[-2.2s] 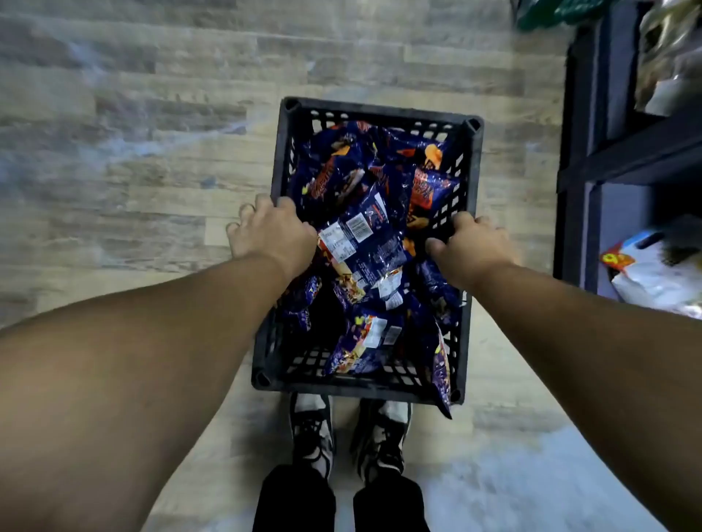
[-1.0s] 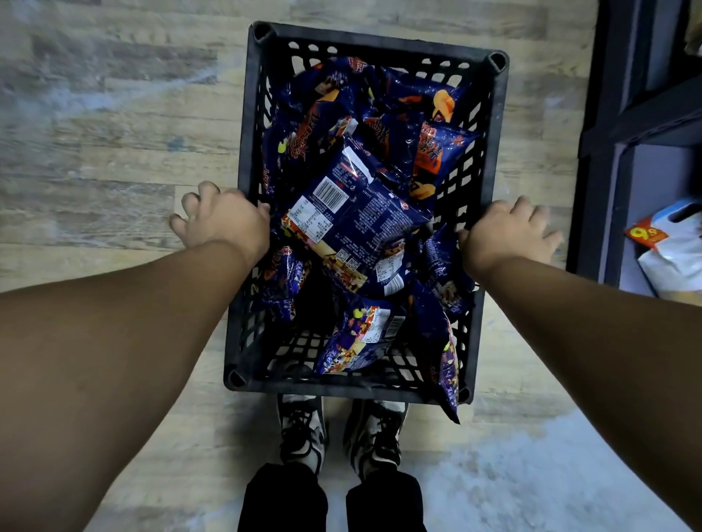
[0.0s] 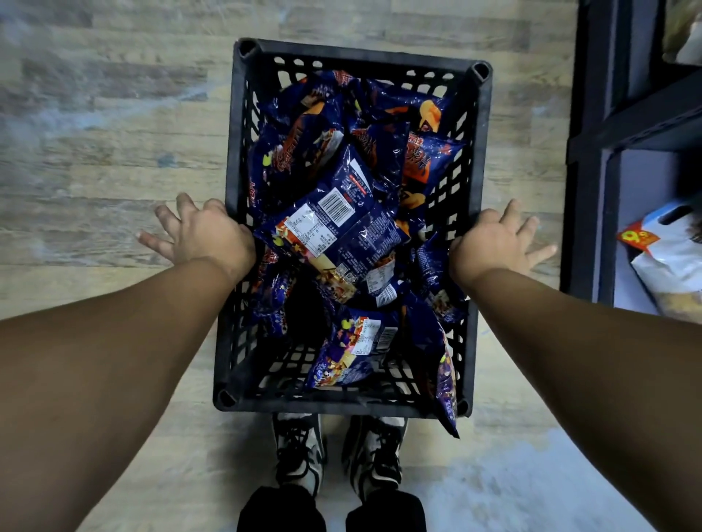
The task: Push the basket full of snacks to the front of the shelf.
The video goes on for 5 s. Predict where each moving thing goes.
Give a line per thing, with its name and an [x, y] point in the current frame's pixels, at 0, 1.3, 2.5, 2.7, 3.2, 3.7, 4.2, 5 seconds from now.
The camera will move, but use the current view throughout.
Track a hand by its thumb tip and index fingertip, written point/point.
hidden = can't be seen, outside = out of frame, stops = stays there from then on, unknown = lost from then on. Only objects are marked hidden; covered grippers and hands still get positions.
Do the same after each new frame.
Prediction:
black plastic basket: [353, 233] [472, 241] hidden hidden hidden hidden hidden hidden
right hand: [471, 241]/[483, 221] outside unknown

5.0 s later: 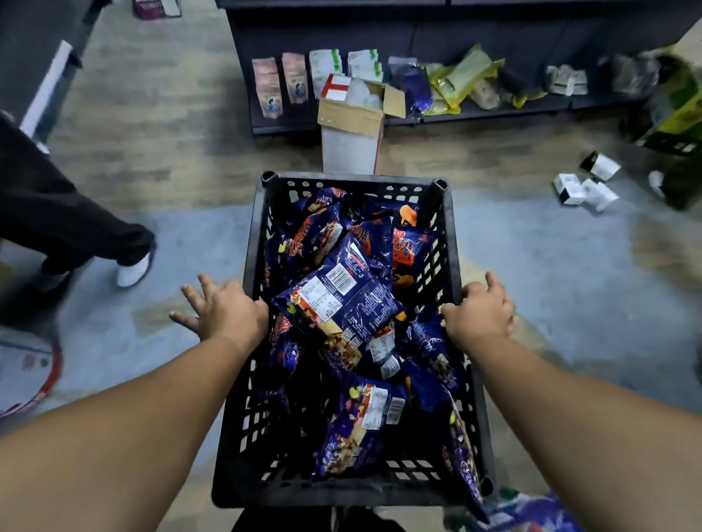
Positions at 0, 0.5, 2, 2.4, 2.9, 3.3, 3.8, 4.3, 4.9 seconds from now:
black plastic basket: [353, 335] [334, 202] [350, 54] [362, 45] [378, 38] [370, 35] [365, 37] [360, 36] [356, 39]
left hand: [255, 305]/[241, 304] [255, 165]/[246, 167] [305, 10]/[300, 10] outside outside outside outside outside outside
right hand: [447, 306]/[458, 293] [406, 175]/[417, 172] [399, 39]/[410, 43] [406, 37]/[418, 44] [415, 33]/[424, 41] [397, 34]/[405, 43] [383, 42]/[386, 43] [379, 36]/[386, 46] [375, 40]/[383, 50]

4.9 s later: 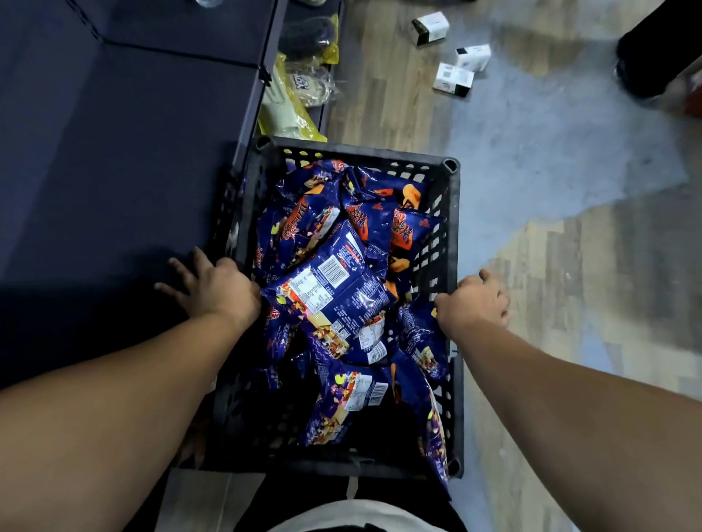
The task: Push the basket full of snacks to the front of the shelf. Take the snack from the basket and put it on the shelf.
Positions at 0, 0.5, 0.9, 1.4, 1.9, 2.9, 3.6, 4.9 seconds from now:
black plastic basket: [346, 306] [342, 293] stops
left hand: [253, 287]/[229, 273] [251, 275]/[227, 259] [253, 263]/[225, 247] [252, 251]/[235, 232] [261, 224]/[244, 203] [339, 271]/[303, 256] [288, 368]/[241, 361] [343, 335]/[301, 376]
right hand: [442, 295]/[457, 286] [433, 277]/[452, 267] [427, 271]/[454, 258] [413, 256]/[432, 232] [387, 244]/[406, 212] [401, 238]/[394, 181] [323, 303]/[288, 248] [323, 284]/[273, 250]

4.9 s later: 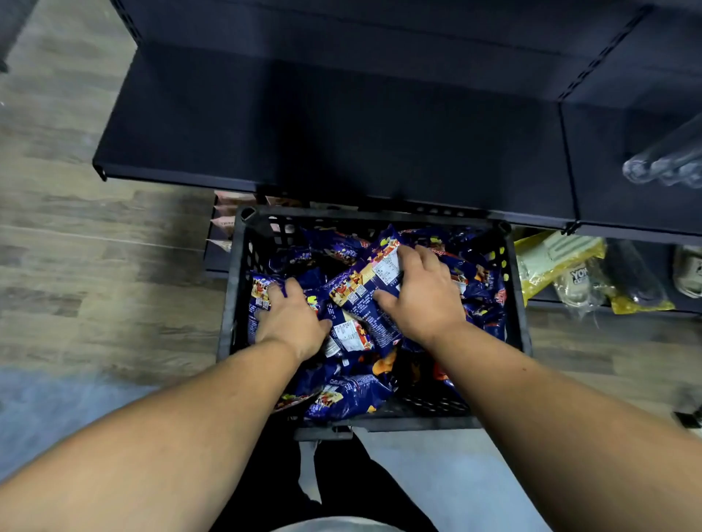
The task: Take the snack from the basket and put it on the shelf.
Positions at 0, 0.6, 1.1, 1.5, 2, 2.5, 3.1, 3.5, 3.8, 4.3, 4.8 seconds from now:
blue and orange chip bag: [280, 305] [292, 307] [309, 315] [315, 319] [300, 313] [300, 306] [299, 298] [277, 278] [288, 272] [269, 169] hidden
blue and orange chip bag: hidden hidden hidden hidden hidden [356, 310] [361, 328] [363, 303] [388, 274] [446, 169] outside
blue snack bag with barcode and colorful strip: [375, 291] [399, 284] [400, 286] [400, 287] [407, 273] [446, 265] [446, 265] [446, 265] [446, 265] [446, 265] hidden
left hand: [328, 317]/[289, 281] [293, 284]/[290, 269] [282, 302]/[287, 280] [291, 280]/[280, 261] [311, 305]/[289, 265] [303, 294]/[293, 274] [310, 286]/[302, 262] [288, 261]/[275, 243] [296, 258]/[282, 229] [286, 133]/[268, 103] unknown
right hand: [375, 287]/[402, 241] [403, 268]/[438, 219] [404, 272]/[436, 226] [405, 270]/[428, 251] [412, 260]/[430, 237] [337, 344]/[362, 283] [370, 315]/[349, 251] [361, 307]/[362, 258] [381, 274]/[386, 239] [439, 165]/[443, 122] unknown

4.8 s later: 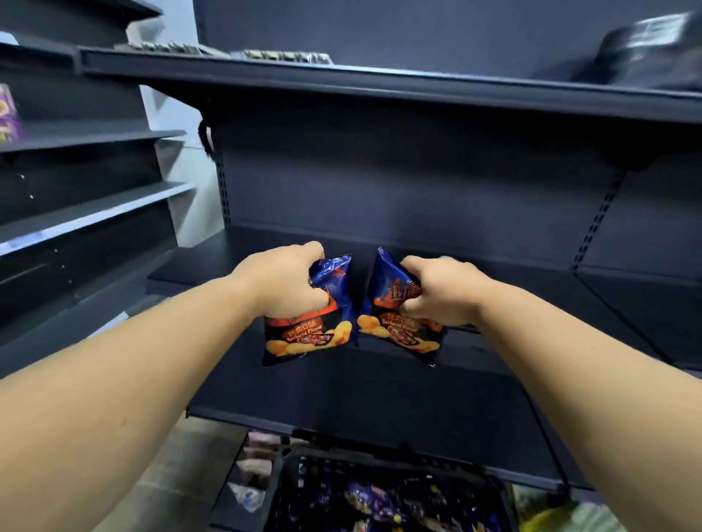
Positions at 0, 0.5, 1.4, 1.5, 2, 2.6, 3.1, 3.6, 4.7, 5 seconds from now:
blue and orange chip bag: [310, 310] [259, 242] [251, 210] [254, 209] [257, 211] [260, 212] [250, 207] stops
blue and orange chip bag: [401, 309] [354, 249] [302, 207] [303, 207] [301, 213] [301, 214] [295, 209] [302, 211] stops
left hand: [321, 289]/[318, 268] [250, 224]/[256, 205] [245, 189]/[254, 168] [249, 190]/[256, 172] [249, 190]/[261, 174] [254, 189]/[261, 172] [257, 194]/[259, 174] [276, 213]/[275, 198] [326, 435]/[324, 405] [338, 474]/[335, 444]
right hand: [401, 302]/[402, 284] [351, 241]/[355, 219] [294, 192]/[296, 170] [296, 193]/[297, 170] [295, 202]/[294, 177] [296, 198]/[299, 179] [279, 203]/[291, 178] [283, 215]/[303, 186] [360, 451]/[394, 402] [378, 477]/[407, 426]

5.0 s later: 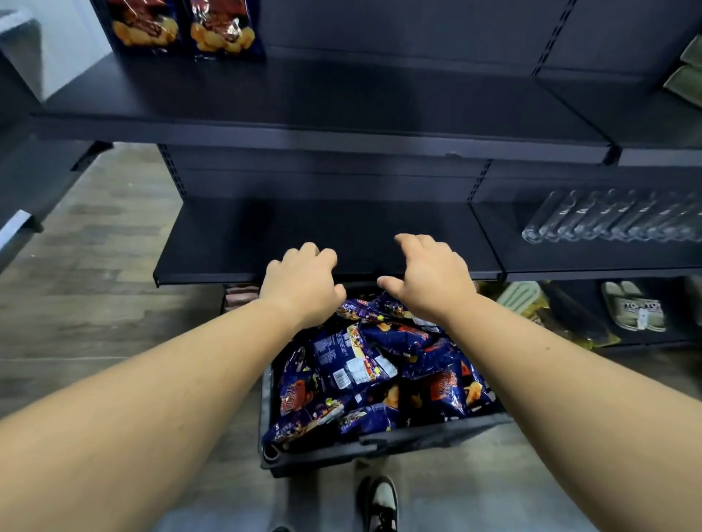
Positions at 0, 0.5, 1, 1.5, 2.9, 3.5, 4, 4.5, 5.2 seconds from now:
blue and orange chip bag: [351, 360] [351, 360] [345, 353] [341, 346] [317, 349] [321, 350] [314, 344] [312, 326] [315, 352]
blue snack bag with photo on back: hidden hidden hidden hidden [352, 309] [352, 310] [352, 303] [361, 304] [369, 362]
left hand: [342, 279]/[332, 260] [371, 318]/[356, 306] [377, 342]/[337, 326] [359, 342]/[333, 320] [326, 339]/[303, 326] [331, 344]/[309, 336] [321, 332]/[295, 326] [318, 311]/[294, 307] [324, 334]/[301, 325]
right hand: [378, 274]/[398, 231] [403, 307]/[410, 274] [391, 331]/[395, 307] [383, 334]/[388, 312] [399, 340]/[396, 326] [351, 321]/[359, 287] [358, 302]/[364, 290] [371, 306]/[369, 287] [401, 335]/[395, 325]

